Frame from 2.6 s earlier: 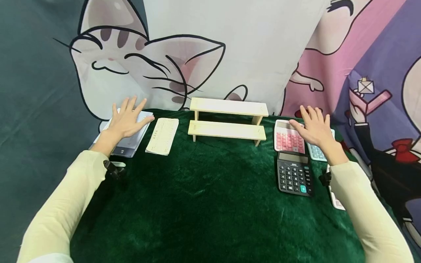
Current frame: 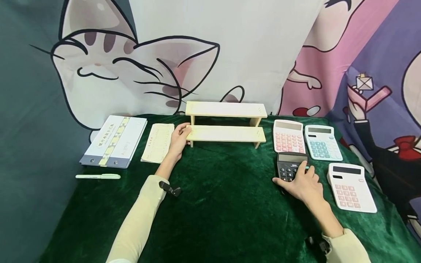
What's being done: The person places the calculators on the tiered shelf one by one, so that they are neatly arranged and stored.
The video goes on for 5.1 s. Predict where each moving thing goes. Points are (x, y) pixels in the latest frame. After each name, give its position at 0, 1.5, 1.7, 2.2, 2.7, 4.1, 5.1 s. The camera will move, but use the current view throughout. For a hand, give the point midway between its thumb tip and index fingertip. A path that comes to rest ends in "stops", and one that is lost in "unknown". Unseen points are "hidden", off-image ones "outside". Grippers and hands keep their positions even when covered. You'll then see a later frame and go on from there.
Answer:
black calculator: (292, 169) (255, 124) (243, 120) (214, 108) (207, 100) stops
right hand: (291, 171) (253, 125) (242, 122) (213, 106) (204, 99) (218, 91) (291, 121)

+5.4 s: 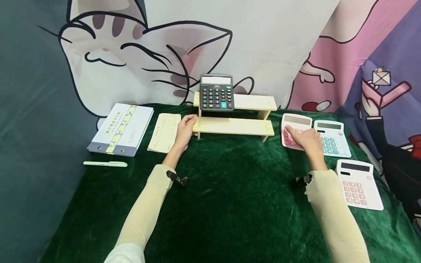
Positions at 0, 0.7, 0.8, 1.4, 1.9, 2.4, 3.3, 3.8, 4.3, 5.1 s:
pink calculator: (297, 131) (296, 132) (296, 132) (298, 129) (300, 122) (297, 112) (267, 102) (258, 98) (256, 94) (256, 93)
right hand: (302, 129) (297, 133) (297, 133) (299, 131) (302, 124) (297, 119) (269, 108) (259, 102) (256, 93) (261, 92)

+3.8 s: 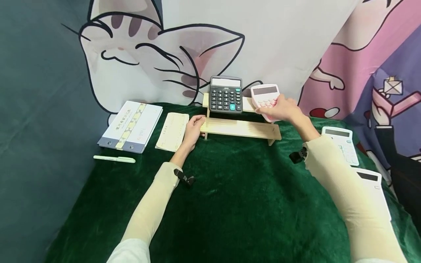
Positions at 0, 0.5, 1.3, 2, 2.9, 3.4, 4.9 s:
white calculator with pink keys: (368, 192) (368, 192) (368, 192) (368, 192) (368, 192) (363, 189) (342, 173)
right hand: (268, 105) (265, 96) (271, 95) (303, 122) (373, 181) (369, 199) (345, 184)

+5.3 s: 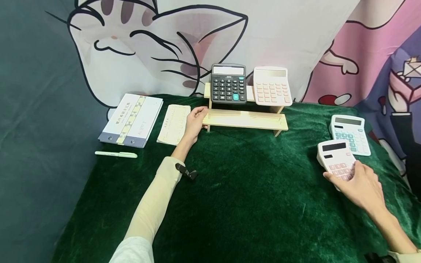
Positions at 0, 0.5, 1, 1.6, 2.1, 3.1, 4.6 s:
white calculator with pink keys: (339, 162) (321, 157) (292, 145) (258, 130) (243, 124) (227, 119) (228, 122)
right hand: (341, 171) (325, 163) (297, 151) (261, 138) (247, 129) (230, 120) (230, 134)

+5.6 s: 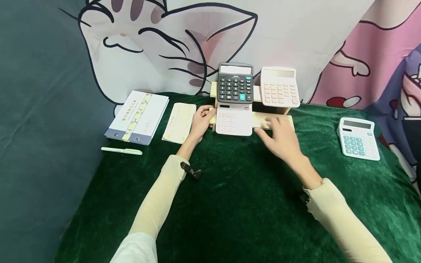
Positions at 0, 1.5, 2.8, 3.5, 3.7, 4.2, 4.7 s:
white calculator with blue keys: (359, 139) hidden (352, 136) (308, 141) (299, 139) (282, 134) (278, 127)

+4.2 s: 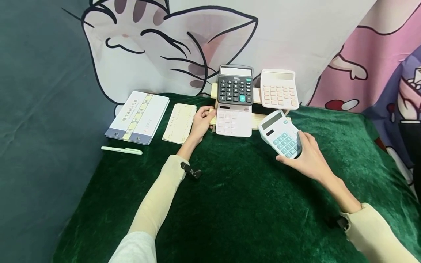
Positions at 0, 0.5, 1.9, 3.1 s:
white calculator with blue keys: (282, 135) (278, 129) (271, 123) (270, 122)
right hand: (290, 142) (282, 134) (268, 133) (272, 132)

